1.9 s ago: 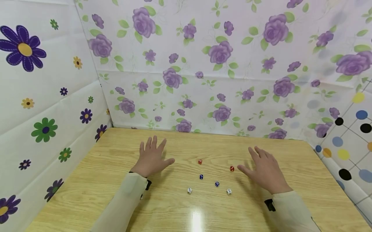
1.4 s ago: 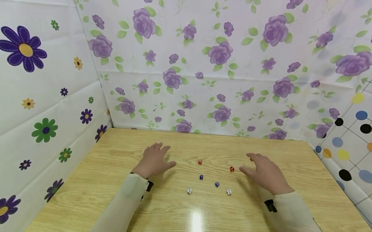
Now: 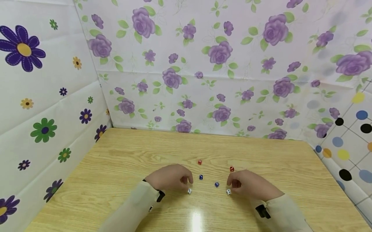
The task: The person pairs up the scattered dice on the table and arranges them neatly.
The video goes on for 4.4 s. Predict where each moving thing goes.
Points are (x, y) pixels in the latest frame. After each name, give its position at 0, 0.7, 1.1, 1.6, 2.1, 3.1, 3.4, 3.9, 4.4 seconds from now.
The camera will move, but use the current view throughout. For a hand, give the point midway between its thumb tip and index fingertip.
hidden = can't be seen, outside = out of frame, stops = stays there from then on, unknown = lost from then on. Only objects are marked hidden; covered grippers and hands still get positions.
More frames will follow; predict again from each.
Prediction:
white die: (189, 191) (190, 191) (190, 191) (188, 186) (187, 175) (185, 169) stops
white die: (228, 191) (228, 192) (228, 191) (229, 186) (233, 178) (234, 174) stops
left hand: (188, 184) (188, 189) (187, 190) (186, 185) (185, 174) (183, 169) stops
right hand: (225, 187) (224, 191) (224, 190) (225, 184) (229, 177) (230, 173) stops

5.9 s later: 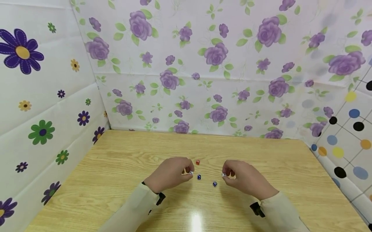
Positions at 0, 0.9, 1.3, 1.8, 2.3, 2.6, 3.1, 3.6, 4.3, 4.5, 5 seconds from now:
white die: (191, 173) (196, 187) (197, 192) (198, 202) (199, 204) (199, 204) (199, 204) (199, 203) (202, 209) (203, 210) (204, 211)
white die: (223, 175) (218, 188) (216, 193) (214, 202) (213, 204) (213, 205) (214, 205) (214, 205) (211, 209) (210, 211) (208, 212)
left hand: (191, 173) (194, 187) (195, 192) (195, 202) (196, 203) (196, 203) (196, 202) (194, 202) (198, 207) (199, 209) (201, 210)
right hand: (221, 175) (216, 187) (214, 192) (213, 199) (212, 202) (212, 203) (213, 202) (215, 202) (211, 207) (210, 208) (208, 210)

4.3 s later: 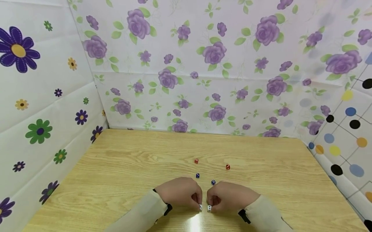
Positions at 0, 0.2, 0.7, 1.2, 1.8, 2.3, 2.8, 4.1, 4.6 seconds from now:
left hand: (197, 206) (198, 207) (199, 208) (199, 208) (197, 201) (196, 183) (197, 175) (195, 173) (196, 176)
right hand: (210, 205) (208, 207) (206, 208) (207, 208) (210, 202) (210, 185) (213, 176) (210, 179) (209, 178)

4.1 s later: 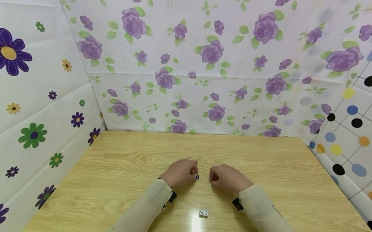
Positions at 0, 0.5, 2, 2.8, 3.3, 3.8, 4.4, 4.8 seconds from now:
blue die: (197, 177) (198, 177) (199, 167) (194, 171) (195, 172) (196, 170) (198, 169) (198, 168)
blue die: hidden hidden (210, 173) (212, 165) (212, 161) (212, 162) (219, 165) (221, 165)
right hand: (209, 180) (208, 180) (214, 169) (207, 158) (209, 162) (208, 162) (214, 165) (216, 166)

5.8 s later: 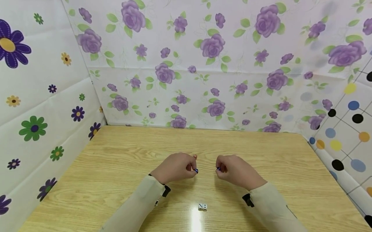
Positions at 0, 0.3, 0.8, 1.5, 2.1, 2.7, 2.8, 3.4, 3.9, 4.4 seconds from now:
blue die: (196, 171) (196, 174) (196, 177) (198, 183) (198, 183) (202, 185) stops
blue die: (219, 169) (217, 173) (216, 177) (215, 182) (215, 183) (210, 185) (208, 186) stops
left hand: (193, 171) (193, 174) (193, 176) (194, 182) (194, 181) (198, 183) (199, 184) (200, 184) (200, 185) (197, 182)
right hand: (215, 170) (213, 174) (213, 177) (213, 182) (213, 183) (208, 184) (206, 185) (205, 185) (205, 186) (208, 177)

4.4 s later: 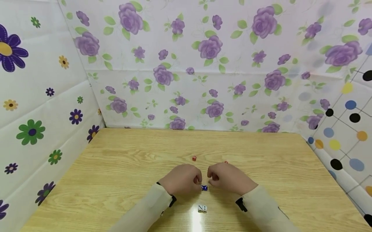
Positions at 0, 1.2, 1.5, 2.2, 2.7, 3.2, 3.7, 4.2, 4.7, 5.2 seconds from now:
red die: (194, 158) (194, 158) (194, 158) (195, 159) (194, 158) (194, 157) (194, 162) (194, 169) (197, 172) (200, 172)
red die: (226, 162) (226, 162) (226, 162) (226, 163) (225, 161) (225, 159) (221, 163) (216, 171) (212, 172) (208, 174)
left hand: (196, 184) (189, 158) (189, 156) (194, 156) (193, 159) (193, 158) (193, 162) (192, 169) (194, 172) (197, 171)
right hand: (207, 178) (223, 159) (223, 159) (222, 163) (221, 163) (219, 160) (217, 164) (213, 171) (210, 173) (206, 175)

